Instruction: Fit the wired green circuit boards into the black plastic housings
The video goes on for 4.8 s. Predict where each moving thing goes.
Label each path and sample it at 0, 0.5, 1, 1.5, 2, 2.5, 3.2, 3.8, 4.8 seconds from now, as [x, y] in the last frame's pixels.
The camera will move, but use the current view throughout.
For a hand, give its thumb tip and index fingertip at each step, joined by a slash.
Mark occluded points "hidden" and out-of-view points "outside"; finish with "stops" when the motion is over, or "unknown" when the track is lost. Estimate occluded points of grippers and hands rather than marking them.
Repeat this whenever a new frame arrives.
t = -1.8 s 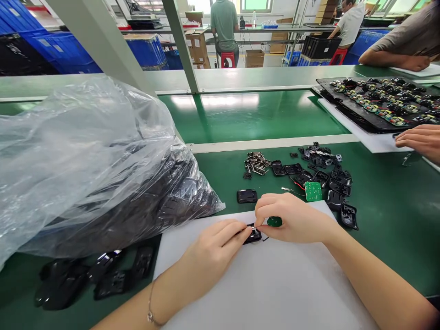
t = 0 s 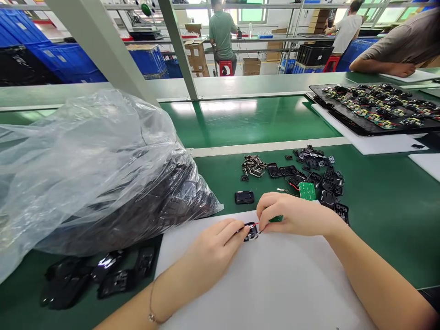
left hand: [242, 240]/[253, 234] [242, 240]/[253, 232] [247, 233]/[253, 235] [246, 232]/[253, 234] [245, 231]/[253, 236] [245, 232]/[252, 236] [247, 232]/[252, 235] [247, 231]/[251, 237] [245, 242]/[260, 237]
right hand: [263, 230]/[261, 239] [257, 229]/[256, 239] [258, 227]/[257, 239] [257, 228]/[257, 240] [257, 229]/[256, 241] [257, 227]/[259, 242] [260, 227]/[263, 240] [258, 229]/[255, 231] [259, 230]/[257, 240]

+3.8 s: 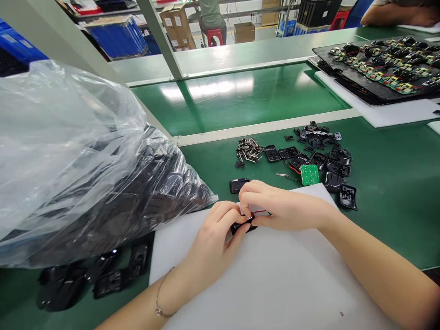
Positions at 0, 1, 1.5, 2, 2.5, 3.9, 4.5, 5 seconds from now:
black plastic housing: [243, 225] [248, 223] [249, 222] [250, 226] [248, 229] [212, 272] [244, 233] [251, 226]
wired green circuit board: hidden [270, 211] [278, 208] [278, 208] [278, 208] hidden [278, 209] [280, 210]
left hand: [243, 223]/[247, 230] [240, 236]/[257, 229] [241, 236]/[254, 234] [238, 242]/[256, 237] [236, 241]/[255, 240] [196, 239]/[193, 237] [239, 233]/[250, 230] [243, 229]/[255, 231]
right hand: [256, 219]/[251, 223] [256, 221]/[254, 232] [260, 168]/[259, 174] [267, 166]/[258, 157] [308, 148]/[310, 143] [190, 246]/[204, 225] [260, 205]/[256, 211] [263, 213]/[257, 222]

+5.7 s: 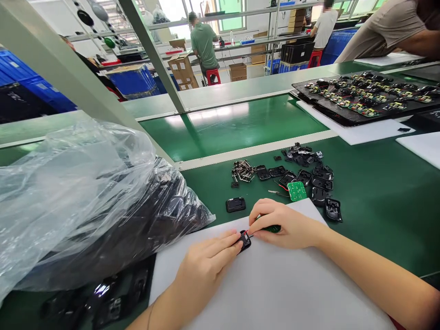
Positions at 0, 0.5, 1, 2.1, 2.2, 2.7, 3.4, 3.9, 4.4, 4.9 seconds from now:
black plastic housing: [243, 241] [245, 240] [243, 240] [240, 241] [242, 242] [238, 245] [224, 241] [218, 247] [221, 247] [223, 246]
wired green circuit board: [273, 228] [264, 225] [266, 237] [267, 215] [267, 218] [267, 232] [262, 241] [260, 242] stops
left hand: [234, 249]/[246, 247] [235, 256]/[245, 248] [231, 263]/[243, 247] [236, 259]/[243, 251] [235, 260]/[244, 252] [227, 246]/[238, 244] [237, 240]/[238, 234] [234, 243]/[236, 242] [236, 244]/[240, 237] [240, 244]/[239, 240]
right hand: [254, 233]/[249, 241] [254, 240]/[250, 246] [252, 245]/[254, 250] [250, 248]/[254, 257] [252, 241]/[248, 247] [247, 250]/[241, 236] [235, 248]/[231, 232] [232, 253]/[226, 240] [232, 254]/[219, 237] [233, 254]/[221, 237]

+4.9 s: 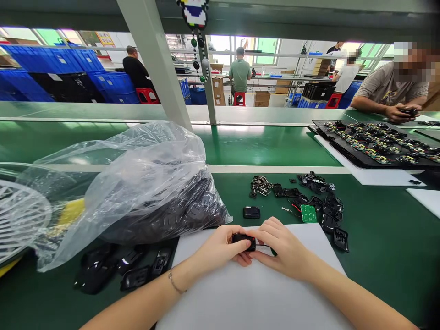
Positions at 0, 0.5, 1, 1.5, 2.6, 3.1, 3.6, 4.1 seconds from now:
left hand: [260, 243]/[255, 243] [258, 242]/[254, 248] [252, 244]/[252, 252] [247, 240]/[247, 243] [238, 252]/[243, 253] [227, 255]/[242, 250] [226, 255]/[238, 246] [231, 258]/[241, 248]
right hand: [251, 252]/[243, 234] [252, 251]/[254, 249] [254, 251]/[258, 256] [249, 252]/[243, 238] [247, 252]/[242, 243] [248, 249]/[246, 253] [246, 253]/[247, 257] [241, 252]/[241, 239]

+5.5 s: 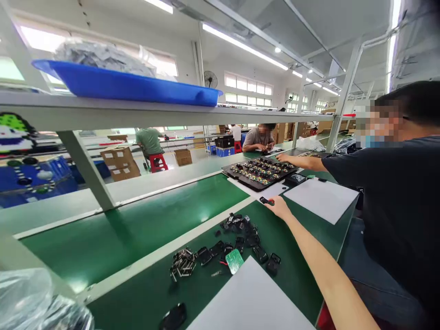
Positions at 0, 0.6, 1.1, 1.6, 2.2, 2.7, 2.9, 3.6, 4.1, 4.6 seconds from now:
black plastic housing: [173, 318] [173, 318] [173, 318] [173, 318] [173, 318] [178, 296] outside outside outside outside
right hand: [266, 203]/[267, 199] [271, 198]/[274, 194] [252, 244]/[249, 240] [230, 268]/[227, 256] [207, 283]/[201, 274] [178, 317]/[158, 304] outside unknown

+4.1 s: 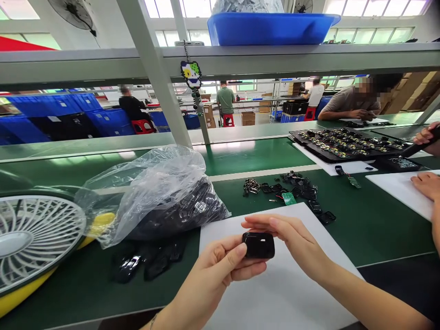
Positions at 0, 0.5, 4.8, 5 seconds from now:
black plastic housing: [258, 246] [261, 251] [153, 215] [228, 254]
left hand: [252, 241]/[265, 236] [261, 246]/[270, 246] [124, 232]/[101, 208] [210, 270]/[201, 251]
right hand: [267, 215]/[245, 221] [247, 240]/[241, 243] unknown

